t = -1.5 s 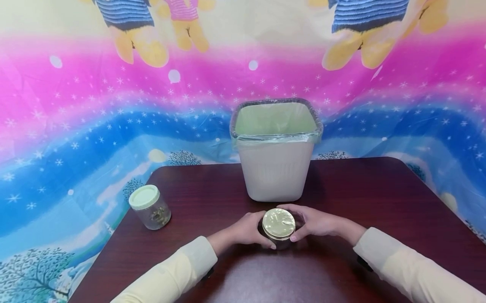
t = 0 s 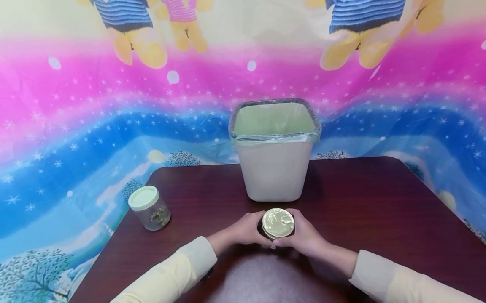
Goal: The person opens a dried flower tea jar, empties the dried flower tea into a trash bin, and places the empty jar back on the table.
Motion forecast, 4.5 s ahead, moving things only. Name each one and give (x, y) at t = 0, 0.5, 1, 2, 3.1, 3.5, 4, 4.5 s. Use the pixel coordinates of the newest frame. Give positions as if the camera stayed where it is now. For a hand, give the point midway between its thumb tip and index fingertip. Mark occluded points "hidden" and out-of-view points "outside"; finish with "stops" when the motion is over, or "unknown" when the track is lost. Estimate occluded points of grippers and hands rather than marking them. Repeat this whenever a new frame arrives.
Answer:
gold metal jar lid: (278, 223) (278, 222) (279, 217) (303, 204) (302, 213) (301, 213) stops
right hand: (282, 227) (282, 227) (283, 222) (307, 206) (308, 217) (305, 218) stops

